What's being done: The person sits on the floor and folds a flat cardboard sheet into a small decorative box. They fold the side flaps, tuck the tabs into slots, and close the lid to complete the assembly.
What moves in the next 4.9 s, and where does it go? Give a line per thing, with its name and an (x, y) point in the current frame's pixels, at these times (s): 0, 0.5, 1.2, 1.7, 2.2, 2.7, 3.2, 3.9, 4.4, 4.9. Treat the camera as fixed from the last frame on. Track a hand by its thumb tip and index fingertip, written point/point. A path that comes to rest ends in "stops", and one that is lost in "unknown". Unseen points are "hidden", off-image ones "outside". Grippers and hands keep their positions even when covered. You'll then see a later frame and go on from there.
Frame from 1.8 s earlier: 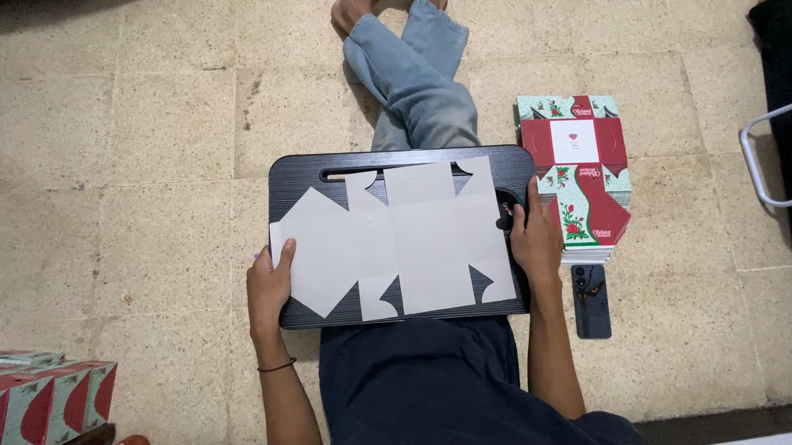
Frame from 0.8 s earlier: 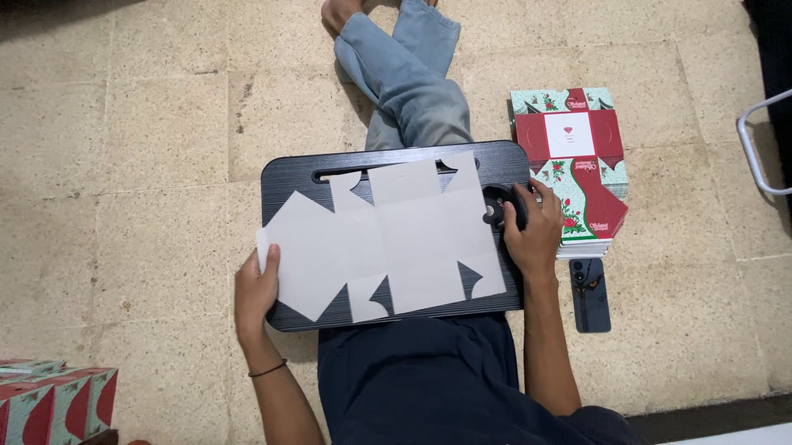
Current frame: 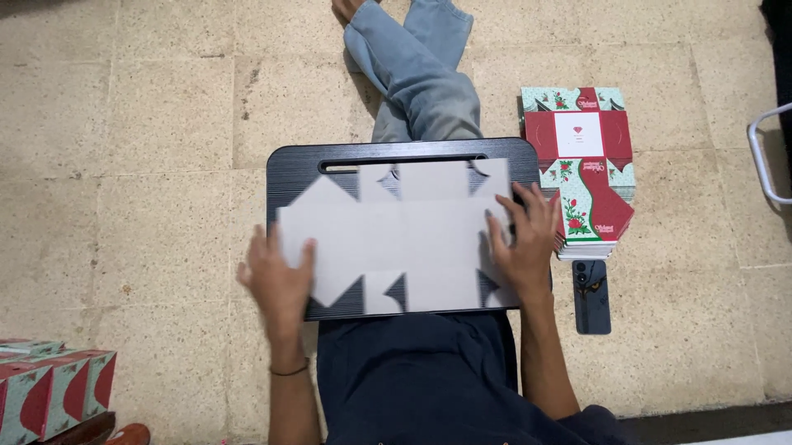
die-cut cardboard box sheet, gray inside with red and green floral print: (398, 237) (456, 232) stops
left hand: (312, 242)/(276, 225) (378, 243)/(355, 219) (357, 248)/(356, 207) (361, 246)/(356, 215) (356, 232)/(355, 213) (353, 261)/(356, 213) (352, 264)/(346, 193) (352, 261)/(381, 191) (373, 252)/(384, 214) (373, 249)/(382, 214)
right hand: (490, 216)/(497, 199) (381, 267)/(381, 227) (383, 263)/(382, 222) (384, 263)/(383, 222) (383, 265)/(382, 223) (383, 265)/(383, 221) (384, 265)/(383, 221) (385, 263)/(384, 222) (391, 249)/(403, 213) (393, 228)/(403, 196)

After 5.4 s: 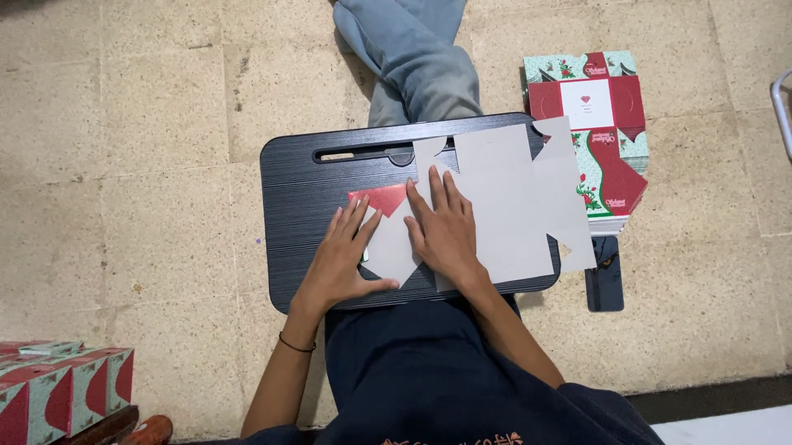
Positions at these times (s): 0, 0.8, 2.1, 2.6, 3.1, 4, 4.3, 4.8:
die-cut cardboard box sheet, gray inside with red and green floral print: (465, 211) (463, 222) (462, 220) (462, 219) (461, 222) (470, 212) (425, 217) (416, 207)
left hand: (400, 291)/(381, 213) (401, 311)/(384, 226) (394, 255)/(386, 230) (376, 262)/(371, 212) (388, 271)/(382, 255) (378, 263)/(379, 262) (330, 249)/(327, 242) (361, 247)/(354, 212)
right hand: (407, 216)/(407, 183) (403, 231)/(404, 199) (405, 225)/(398, 206) (403, 262)/(401, 207) (440, 247)/(428, 210) (478, 235)/(464, 225) (441, 246)/(420, 226) (439, 247)/(412, 231)

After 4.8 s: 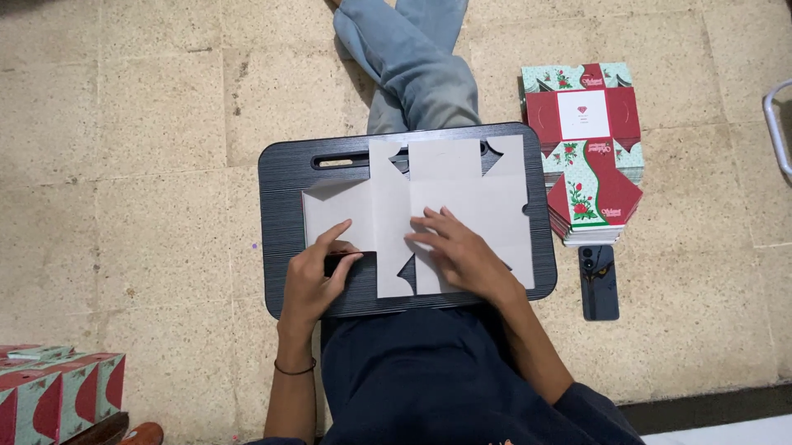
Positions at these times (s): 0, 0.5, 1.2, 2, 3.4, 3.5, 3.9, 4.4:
die-cut cardboard box sheet, gray inside with red and green floral print: (412, 215) (406, 220) (409, 223) (410, 224) (412, 216) (404, 214) (379, 239) (378, 233)
left hand: (356, 254)/(350, 219) (354, 271)/(376, 254) (379, 256)/(366, 234) (396, 248)/(384, 246) (381, 238)/(390, 220) (368, 231)/(382, 209) (353, 269)/(354, 225) (391, 255)/(377, 249)
right hand: (434, 255)/(408, 239) (403, 274)/(389, 257) (405, 257)/(412, 242) (416, 265)/(414, 265) (450, 314)/(452, 251) (446, 320)/(446, 248) (457, 292)/(439, 286) (437, 253)/(445, 229)

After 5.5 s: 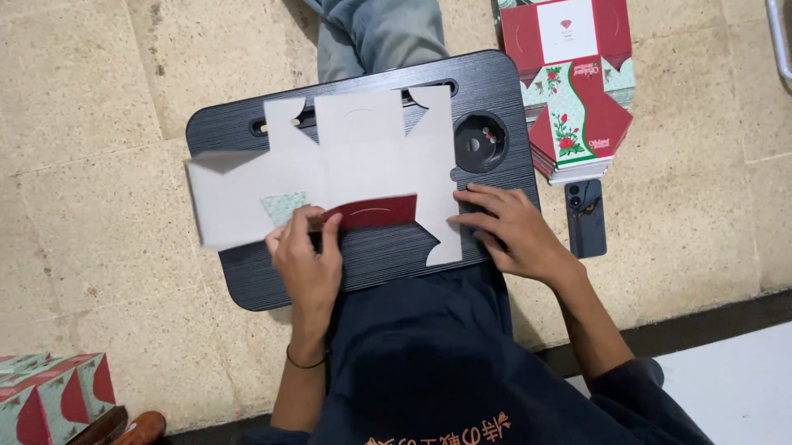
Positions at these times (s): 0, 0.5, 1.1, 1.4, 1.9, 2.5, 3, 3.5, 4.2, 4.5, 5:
die-cut cardboard box sheet, gray inside with red and green floral print: (324, 188) (299, 223) (294, 224) (293, 225) (300, 226) (365, 125) (461, 179) (459, 172) (462, 179) (460, 176) (449, 188)
left hand: (342, 215)/(329, 219) (321, 249)/(289, 220) (398, 243)/(367, 227) (397, 240)/(372, 218) (402, 254)/(389, 223) (386, 233)/(402, 217) (343, 206)/(349, 202) (337, 249)/(353, 213) (358, 222)/(348, 189) (361, 222)/(347, 190) (342, 233)/(311, 202)
right hand: (476, 231)/(454, 223) (431, 242)/(428, 240) (408, 239)/(422, 210) (429, 233)/(438, 202) (403, 171)/(408, 110) (483, 192)/(489, 191) (374, 299)/(387, 276) (383, 266)/(385, 251) (371, 228)/(379, 224) (384, 227)/(395, 224) (442, 242)/(430, 203)

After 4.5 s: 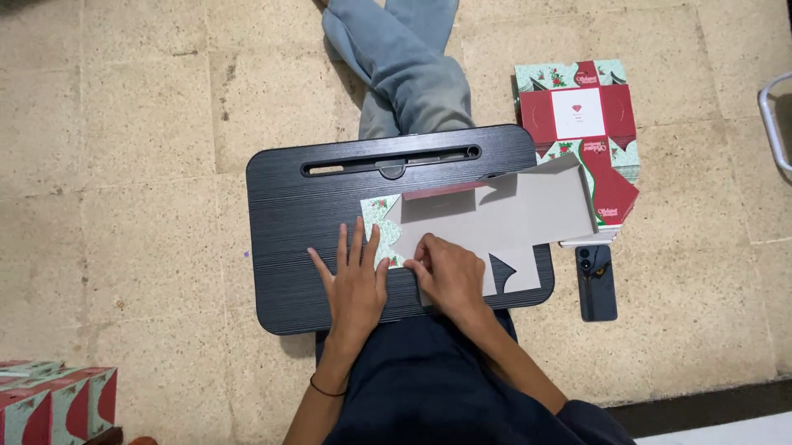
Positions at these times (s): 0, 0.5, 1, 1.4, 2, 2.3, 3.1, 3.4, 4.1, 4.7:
die-cut cardboard box sheet, gray inside with red and green floral print: (481, 225) (471, 234) (463, 228) (446, 245) (444, 245) (446, 248) (404, 240) (400, 254) stops
left hand: (389, 258)/(380, 228) (371, 266)/(347, 235) (367, 248)/(319, 207) (363, 264)/(359, 257) (390, 262)/(364, 252) (393, 260)/(365, 250) (333, 260)/(328, 271) (353, 271)/(346, 258) (415, 277)/(395, 239) (377, 246)/(372, 206)
right hand: (409, 265)/(420, 262) (461, 283)/(452, 246) (469, 295)/(435, 268) (429, 266)/(439, 238) (422, 274)/(446, 228) (457, 283)/(460, 259) (457, 278)/(448, 277) (433, 277)/(445, 280) (437, 284)/(443, 239) (444, 293)/(441, 257)

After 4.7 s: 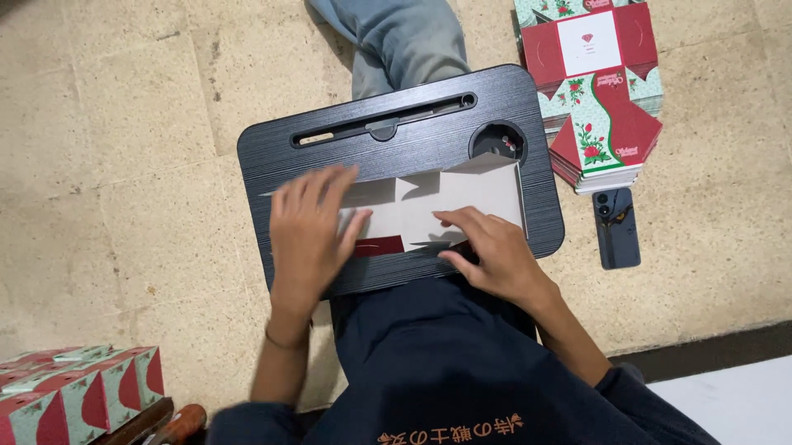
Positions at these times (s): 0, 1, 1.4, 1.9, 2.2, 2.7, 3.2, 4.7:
die-cut cardboard box sheet, gray inside with red and green floral print: (397, 215) (330, 174) (346, 176) (349, 198) (355, 202) (368, 190) (375, 186) (370, 217)
left hand: (368, 209)/(357, 168) (338, 232)/(319, 201) (352, 229)/(352, 218) (368, 218)/(359, 208) (369, 220)/(353, 201) (383, 232)/(355, 193) (394, 257)/(371, 215) (415, 215)/(411, 204)
right hand: (443, 252)/(435, 215) (431, 239)/(428, 203) (457, 200)/(455, 199) (459, 200)/(477, 165) (464, 216)/(468, 179) (462, 216)/(476, 177) (474, 202)/(488, 164) (476, 208)/(470, 179)

